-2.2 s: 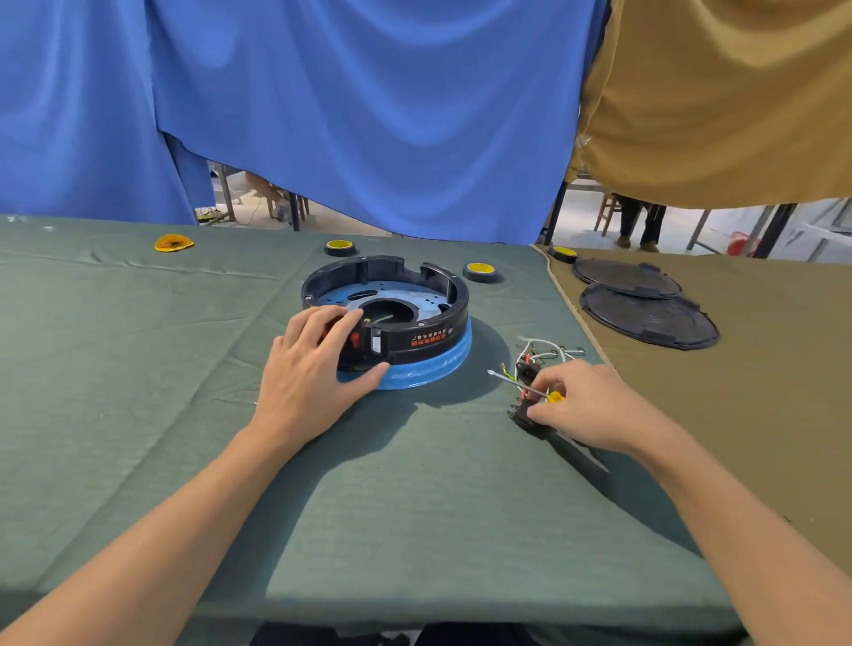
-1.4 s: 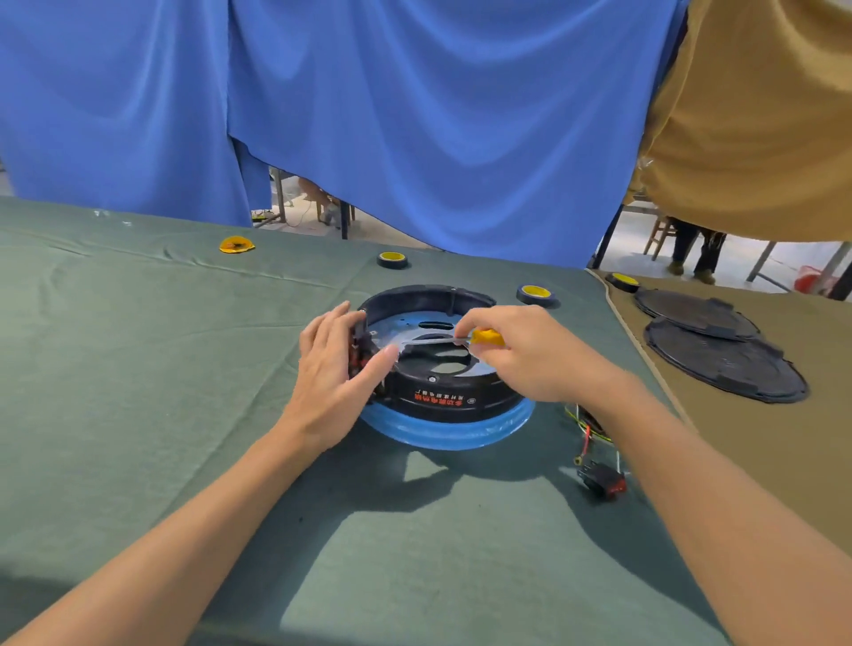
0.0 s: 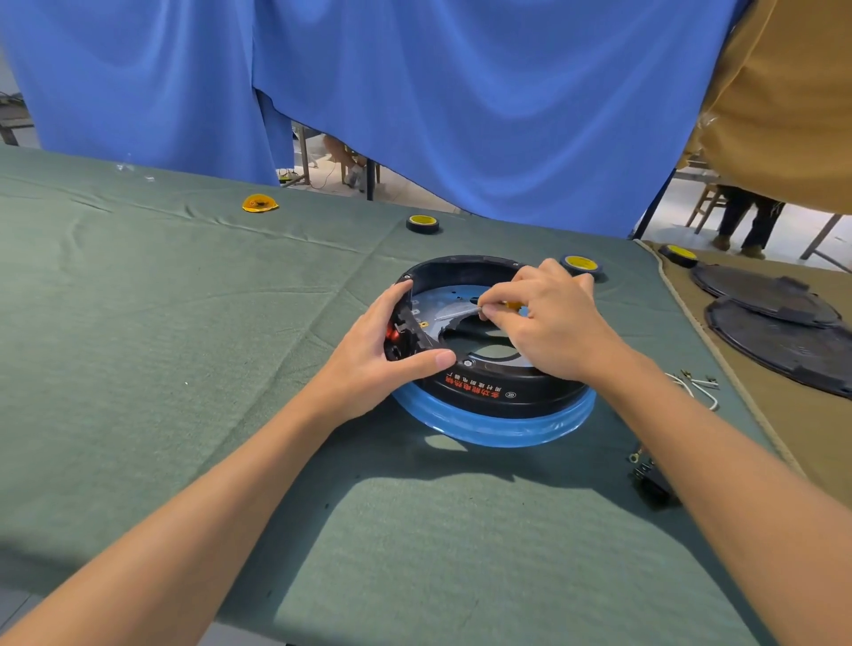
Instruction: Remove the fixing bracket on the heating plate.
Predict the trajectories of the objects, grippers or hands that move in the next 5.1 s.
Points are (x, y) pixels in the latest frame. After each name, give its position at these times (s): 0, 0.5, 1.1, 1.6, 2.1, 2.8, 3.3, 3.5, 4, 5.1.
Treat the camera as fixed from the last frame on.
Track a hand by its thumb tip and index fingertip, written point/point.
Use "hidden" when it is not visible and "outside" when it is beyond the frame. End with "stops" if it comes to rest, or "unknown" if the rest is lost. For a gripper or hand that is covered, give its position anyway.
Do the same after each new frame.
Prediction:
round black and blue cooker housing: (490, 349) (492, 348) (488, 348) (476, 328) (488, 324) (480, 321) stops
yellow-handled screwdriver: (506, 306) (462, 317) (498, 283) (549, 269) (500, 367) (494, 370) (487, 369) (488, 379) (530, 360) (653, 366)
black and red rocker switch: (393, 334) (393, 334) (393, 334) (393, 334) (393, 334) (393, 334) (393, 334) (393, 334) (393, 334) (630, 395)
left hand: (457, 353)/(418, 277) (457, 353)/(417, 281) (455, 364)/(428, 293) (463, 391)/(428, 301) (480, 386)/(442, 310) (473, 387)/(435, 316) (475, 386)/(436, 315) (475, 386)/(434, 313) (468, 383)/(429, 303) (472, 359)/(436, 311)
right hand: (483, 292)/(470, 307) (471, 304)/(448, 309) (515, 278)/(504, 284) (571, 272)/(569, 279) (516, 373)/(532, 392) (504, 362)/(504, 369) (501, 361)/(506, 378) (491, 369)/(503, 403) (489, 355)/(521, 380) (621, 378)/(633, 364)

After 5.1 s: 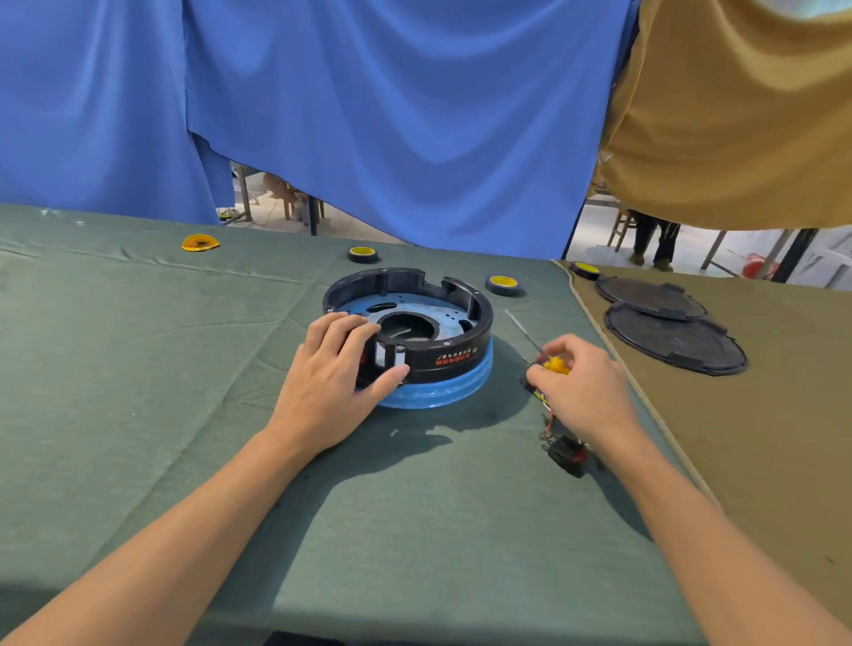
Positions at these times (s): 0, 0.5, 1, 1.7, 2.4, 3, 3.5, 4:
round black and blue cooker housing: (409, 336) (412, 335) (409, 339) (426, 391) (426, 392) (425, 385) (422, 381) (412, 376)
yellow-handled screwdriver: (549, 358) (545, 380) (503, 305) (427, 337) (411, 334) (404, 351) (402, 345) (473, 316)
black and red rocker switch: (530, 382) (538, 404) (545, 408) stops
left hand: (402, 366)/(371, 329) (390, 337)/(369, 323) (373, 333)/(345, 296) (340, 316)/(368, 333) (343, 324)/(371, 321) (339, 322)/(366, 315) (335, 321)/(365, 315) (327, 327)/(346, 300)
right hand: (526, 371)/(535, 359) (548, 402)/(560, 407) (508, 297)/(503, 318) (405, 327)/(414, 340) (388, 326)/(393, 336) (393, 336)/(398, 348) (387, 333)/(404, 362) (467, 297)/(466, 312)

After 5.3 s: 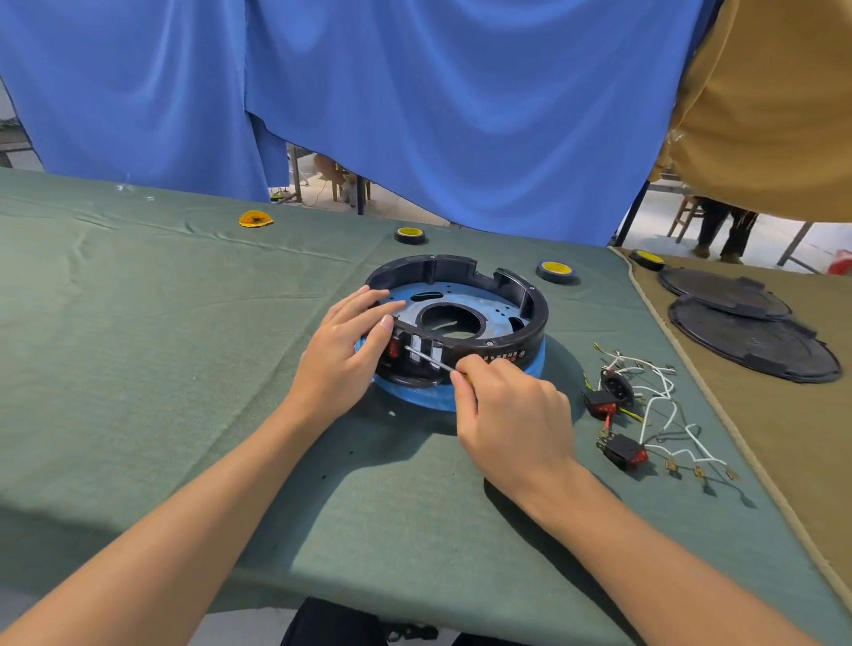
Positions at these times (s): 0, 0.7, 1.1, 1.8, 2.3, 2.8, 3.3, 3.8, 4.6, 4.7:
round black and blue cooker housing: (454, 329) (447, 326) (445, 325) (440, 326) (430, 319) (424, 318) (421, 314) stops
yellow-handled screwdriver: (450, 369) (467, 373) (465, 376) (473, 359) (478, 355) (475, 348) (475, 347) (501, 304) (425, 316) (437, 313)
black and red rocker switch: (394, 349) (394, 349) (394, 349) (394, 349) (394, 349) (394, 349) (394, 349) (394, 349) (501, 378) (511, 381)
left hand: (384, 316)/(405, 299) (383, 313)/(400, 301) (384, 314)/(397, 297) (384, 316)/(403, 310) (389, 318)/(400, 300) (387, 316)/(401, 307) (387, 323)/(392, 299) (395, 327)/(395, 299) (407, 338)/(403, 316) (407, 338)/(404, 311)
right hand: (461, 376)/(472, 391) (454, 366)/(452, 379) (460, 385)/(476, 380) (516, 297)/(507, 368) (523, 298)/(510, 361) (516, 292)/(505, 337) (510, 293)/(503, 338) (453, 308)/(493, 362) (422, 318)/(439, 345) (432, 324)/(459, 354)

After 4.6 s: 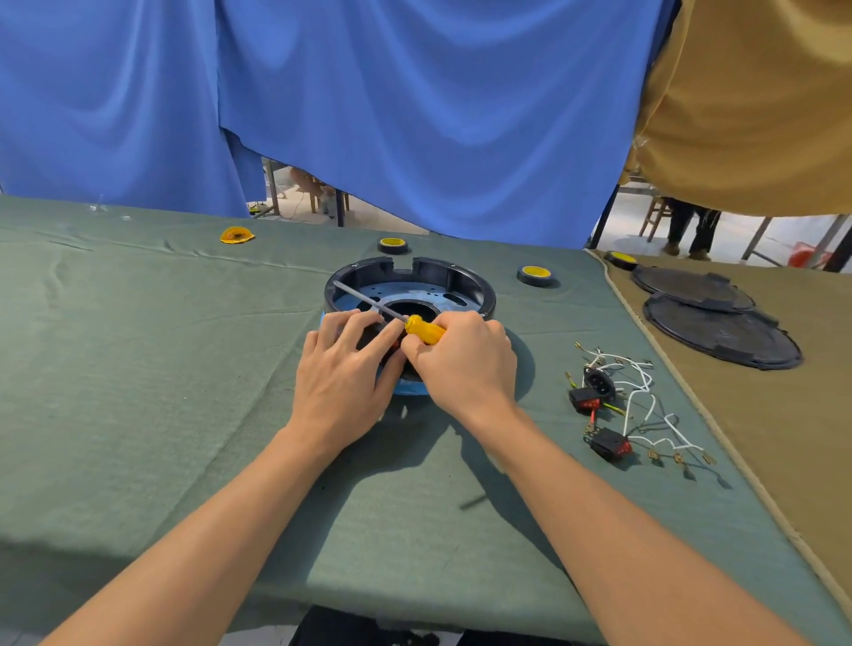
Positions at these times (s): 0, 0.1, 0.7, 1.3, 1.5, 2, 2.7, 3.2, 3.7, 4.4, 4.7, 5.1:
round black and blue cooker housing: (410, 320) (410, 320) (413, 323) (414, 321) (414, 323) (432, 363) (456, 392) (457, 398) (456, 397) (456, 388) (445, 366) (428, 351)
yellow-handled screwdriver: (414, 325) (425, 321) (543, 404) (486, 315) (465, 319) (468, 337) (457, 331) (457, 334) (453, 330) (491, 324) (490, 328) (499, 316)
black and red rocker switch: (481, 377) (492, 379) (559, 395) (584, 396) stops
left hand: (397, 347)/(392, 326) (398, 347)/(393, 321) (404, 336)/(395, 324) (401, 340)/(396, 329) (383, 327)/(388, 324) (352, 312)/(366, 305) (376, 307)/(397, 306) (379, 304)/(403, 305) (378, 305)/(404, 307) (372, 306)/(398, 306) (355, 308)/(373, 292) (342, 316)/(367, 279)
right hand: (411, 327)/(428, 352) (421, 332)/(449, 360) (549, 397)/(546, 384) (472, 311)/(470, 315) (449, 315)/(486, 342) (435, 335)/(493, 369) (434, 326)/(454, 345) (430, 333)/(434, 348) (429, 327)/(423, 340) (476, 308)/(471, 319) (483, 309)/(477, 314) (492, 297)/(482, 301)

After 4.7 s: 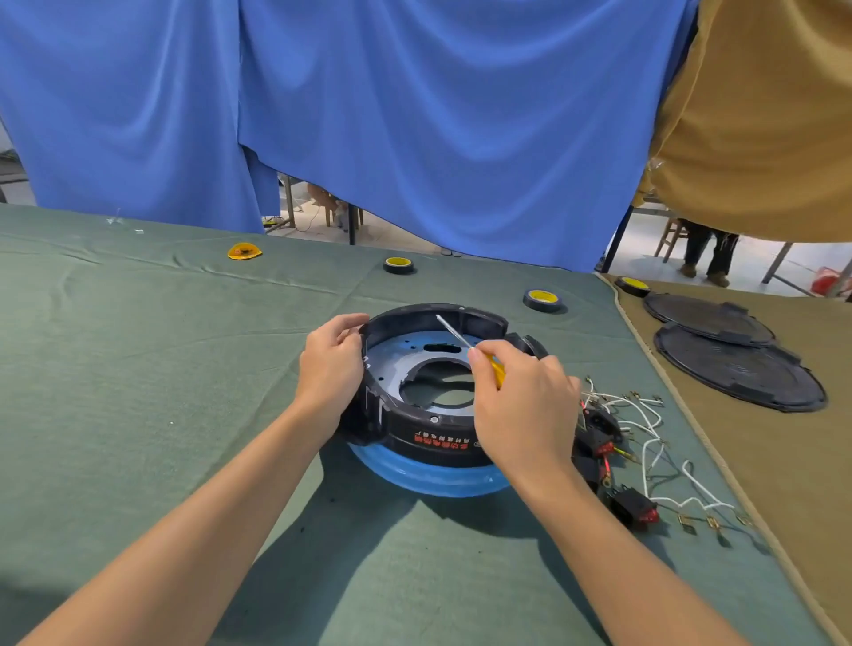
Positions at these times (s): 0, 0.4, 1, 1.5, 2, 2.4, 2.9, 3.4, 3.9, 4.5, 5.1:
round black and blue cooker housing: (442, 397) (424, 380) (428, 369) (430, 367) (426, 366) (422, 365) (416, 358) (395, 354) (405, 372) (407, 375) (398, 373)
yellow-handled screwdriver: (487, 362) (496, 350) (493, 359) (434, 410) (455, 399) (450, 417) (464, 410) (495, 415) (536, 433) (538, 432) (514, 402)
left hand: (351, 334)/(370, 318) (336, 342)/(364, 305) (350, 344)/(380, 339) (350, 344)/(380, 348) (349, 345)/(377, 351) (348, 346)/(375, 351) (357, 341)/(370, 351) (407, 369)/(381, 376) (495, 365)/(452, 373) (505, 352)/(466, 375) (500, 376)/(489, 331)
right hand: (480, 342)/(474, 347) (490, 330)/(479, 333) (480, 352)/(477, 343) (439, 413)/(441, 421) (433, 396)/(438, 414) (436, 405)/(429, 424) (447, 397)/(440, 407) (490, 400)/(488, 428) (528, 422)/(528, 427) (533, 420)/(539, 456) (510, 418)/(511, 429)

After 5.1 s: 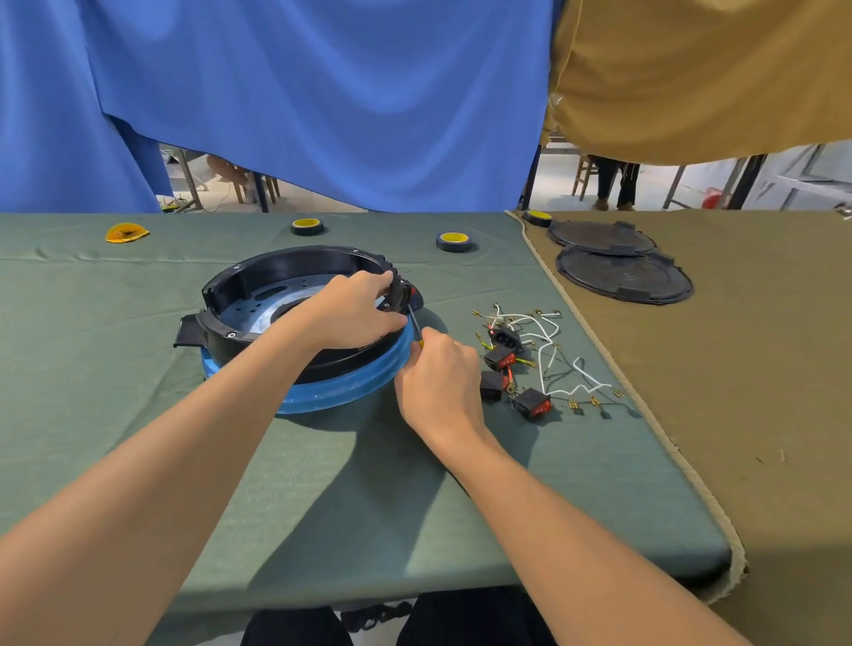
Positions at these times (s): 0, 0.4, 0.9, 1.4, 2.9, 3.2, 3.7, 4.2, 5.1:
yellow-handled screwdriver: (418, 333) (434, 342) (423, 323) (406, 330) (409, 324) (410, 323) (457, 281) (428, 278) (552, 319)
black and red rocker switch: (406, 293) (406, 293) (406, 293) (406, 293) (406, 293) (406, 293) (406, 293) (397, 285) (531, 343)
left hand: (406, 312)/(392, 272) (407, 313)/(395, 278) (402, 315)/(392, 276) (400, 312)/(387, 270) (400, 311)/(387, 265) (399, 313)/(387, 282) (399, 315)/(387, 265) stops
right hand: (417, 348)/(419, 358) (430, 339)/(439, 369) (427, 337)/(426, 341) (405, 336)/(393, 346) (410, 326)/(397, 339) (414, 330)/(401, 346) (443, 277)/(443, 283) (401, 296)/(403, 278) (530, 337)/(531, 342)

